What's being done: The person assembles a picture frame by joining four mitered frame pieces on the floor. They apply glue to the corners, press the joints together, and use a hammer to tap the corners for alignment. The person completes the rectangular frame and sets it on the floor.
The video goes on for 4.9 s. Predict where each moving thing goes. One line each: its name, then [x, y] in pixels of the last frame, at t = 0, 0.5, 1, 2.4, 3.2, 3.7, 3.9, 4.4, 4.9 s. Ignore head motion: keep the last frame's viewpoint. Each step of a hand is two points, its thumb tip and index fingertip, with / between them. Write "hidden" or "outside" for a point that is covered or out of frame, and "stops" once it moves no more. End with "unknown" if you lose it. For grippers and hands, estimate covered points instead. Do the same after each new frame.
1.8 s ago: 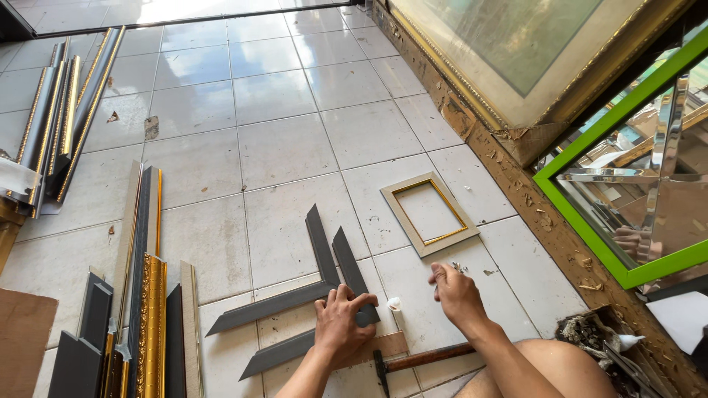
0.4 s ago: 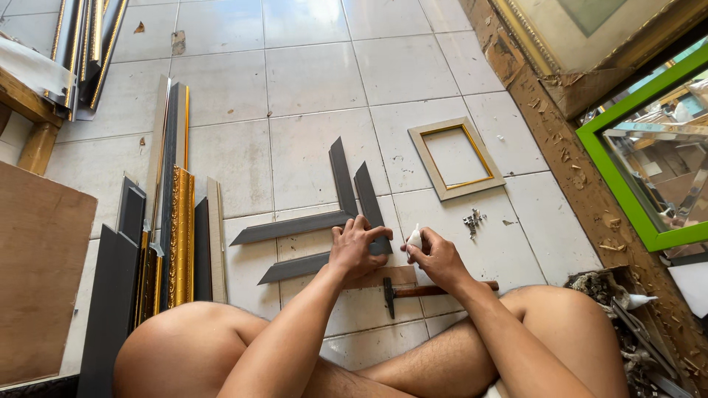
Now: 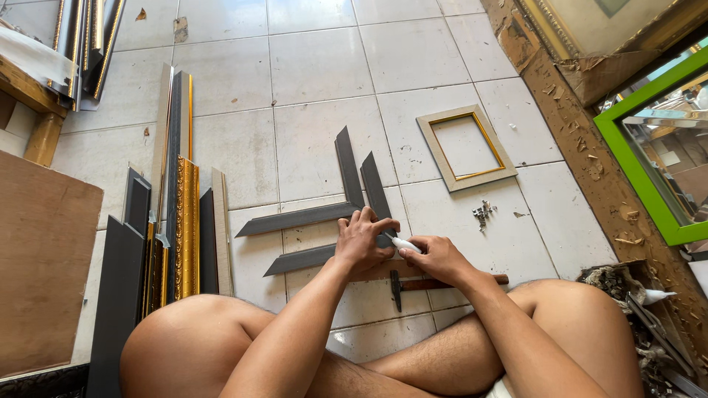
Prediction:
small white glue bottle: [405, 245] [404, 244] [402, 242] [437, 205] [437, 219] stops
L-shaped frame half, gray back and gold front: [382, 238] [383, 238] [384, 238] [387, 239] [387, 239] [389, 240] [389, 238] [367, 176] [379, 213]
left hand: [393, 252]/[396, 229] [394, 252]/[396, 229] [394, 252]/[397, 229] [393, 254]/[399, 230] [392, 253]/[397, 231] [395, 254]/[401, 232] [390, 257]/[397, 214] [346, 192]/[352, 183] [362, 213]/[365, 218]
right hand: [402, 251]/[405, 257] [402, 245]/[405, 258] [405, 239]/[407, 255] [428, 211]/[433, 200] [407, 258]/[390, 228] [439, 229]/[427, 218] [415, 238]/[426, 237] [453, 217]/[444, 231] [381, 250]/[389, 224]

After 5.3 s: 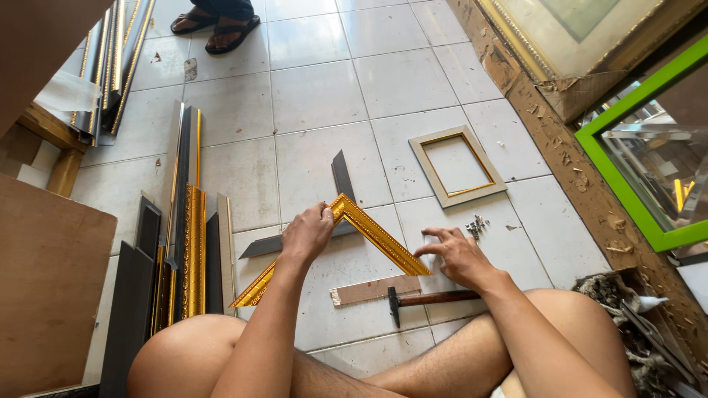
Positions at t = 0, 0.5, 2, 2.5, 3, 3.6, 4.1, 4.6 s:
small white glue bottle: [439, 233] [454, 235] stops
L-shaped frame half, gray back and gold front: [343, 206] [342, 208] [379, 201] [403, 233] [386, 252] [365, 249] [376, 247] [375, 249]
L-shaped gray frame half: [350, 224] [350, 224] [350, 224] [350, 224] [350, 224] [355, 225] [367, 226] [369, 224]
left hand: [328, 211]/[331, 211] [342, 206]/[328, 217] [371, 225]/[372, 213] [391, 246]/[399, 228] [374, 267]/[375, 251] [347, 258]/[351, 239] [367, 251]/[367, 225] [359, 260]/[349, 221]
right hand: [452, 259]/[417, 257] [450, 238]/[449, 230] [400, 252]/[405, 214] [482, 224]/[480, 219] [477, 215]/[480, 213] [384, 227]/[380, 219] [388, 227]/[390, 227] [380, 239]/[375, 236]

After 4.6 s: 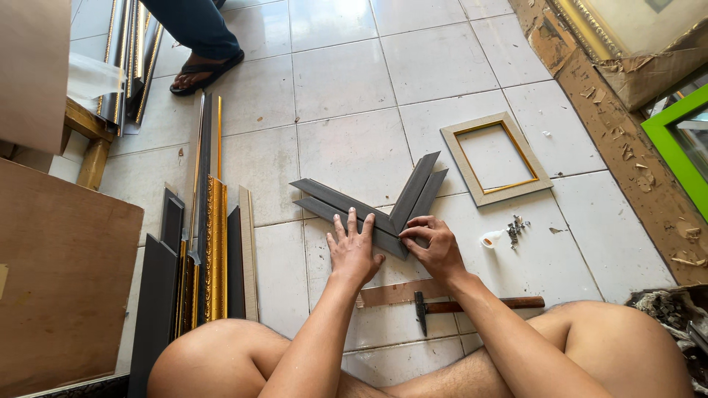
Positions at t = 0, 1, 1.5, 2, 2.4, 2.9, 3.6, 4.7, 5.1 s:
hammer with wooden handle: [449, 306] [458, 315] [432, 270] [428, 283] [429, 286] [429, 289] [431, 314] [544, 378] [544, 378]
left hand: [382, 258]/[372, 217] [394, 287]/[402, 250] [390, 284]/[403, 250] [393, 286]/[404, 253] [395, 286]/[404, 253] [396, 288]/[404, 254] [398, 288]/[404, 253] [420, 285]/[432, 264] [413, 285]/[422, 263]
right hand: [405, 238]/[400, 234] [446, 321]/[449, 310] [429, 263]/[421, 230] [425, 265]/[412, 236] [427, 261]/[413, 231] [428, 264]/[416, 233] [427, 267]/[414, 240] [536, 217]/[529, 213] [520, 211]/[516, 214]

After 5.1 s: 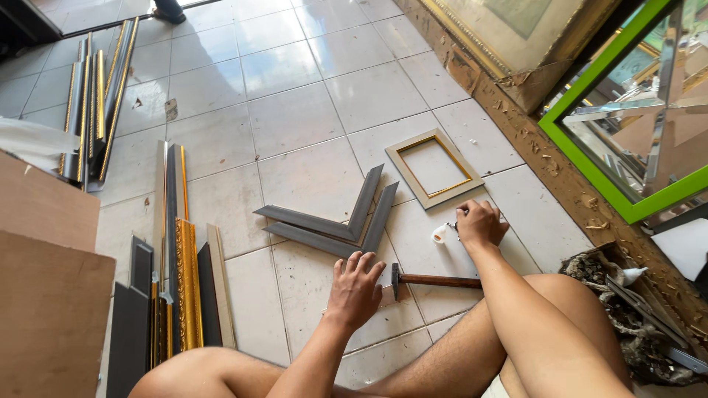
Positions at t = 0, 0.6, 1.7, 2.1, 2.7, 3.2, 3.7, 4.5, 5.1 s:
hammer with wooden handle: [430, 281] [430, 281] [430, 281] [430, 281] [383, 263] [377, 275] [380, 270] [378, 245] [380, 260]
left hand: [377, 287]/[383, 266] [372, 296]/[375, 278] [374, 297]/[376, 282] [374, 298]/[376, 282] [373, 304]/[374, 288] [374, 304]/[371, 291] [371, 294]/[368, 275] [358, 287]/[352, 247] [359, 288]/[353, 248]
right hand: [461, 210]/[460, 213] [364, 247]/[360, 244] [365, 251]/[361, 248] [385, 248]/[386, 246] [393, 247]/[386, 223] [385, 267]/[367, 248] [386, 266]/[369, 246] [384, 252]/[370, 225] [382, 264]/[366, 244]

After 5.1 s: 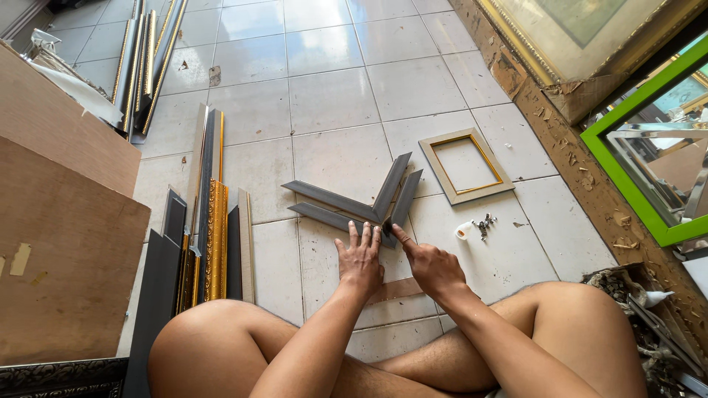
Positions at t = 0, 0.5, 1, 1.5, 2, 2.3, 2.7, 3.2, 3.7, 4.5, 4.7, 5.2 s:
hammer with wooden handle: [406, 243] [407, 233] [409, 235] [431, 270] [440, 289] [440, 289] [440, 289] [440, 289] [440, 289] [432, 284] [439, 240] [407, 216]
left hand: [379, 269]/[378, 230] [379, 270]/[379, 229] [379, 269]/[380, 229] [382, 256]/[381, 234] [410, 257]/[420, 233] [388, 236]/[379, 208] [396, 244]/[381, 221] [395, 250]/[385, 222] [395, 250]/[385, 222] [396, 248]/[384, 222] [398, 249]/[385, 223] [402, 252]/[384, 224]
right hand: [407, 248]/[394, 227] [408, 242]/[398, 216] [410, 243]/[399, 219] [430, 275]/[430, 270] [481, 222]/[482, 215] [477, 223]/[478, 221] [445, 175]/[447, 177] [383, 209]/[381, 206] [381, 213]/[380, 210] [425, 291]/[427, 278] [423, 238]/[423, 239] [407, 229]/[397, 202]

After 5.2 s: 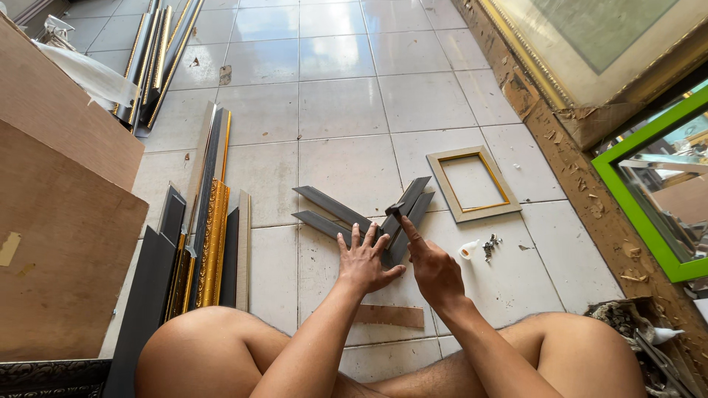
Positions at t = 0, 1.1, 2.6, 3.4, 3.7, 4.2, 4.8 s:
hammer with wooden handle: [412, 232] [407, 226] [440, 296] stops
right hand: [412, 247]/[404, 218] [406, 241]/[401, 211] [446, 289]/[447, 285] [513, 230]/[515, 230] [451, 204]/[450, 195] [394, 225]/[382, 219] [394, 228]/[387, 204]

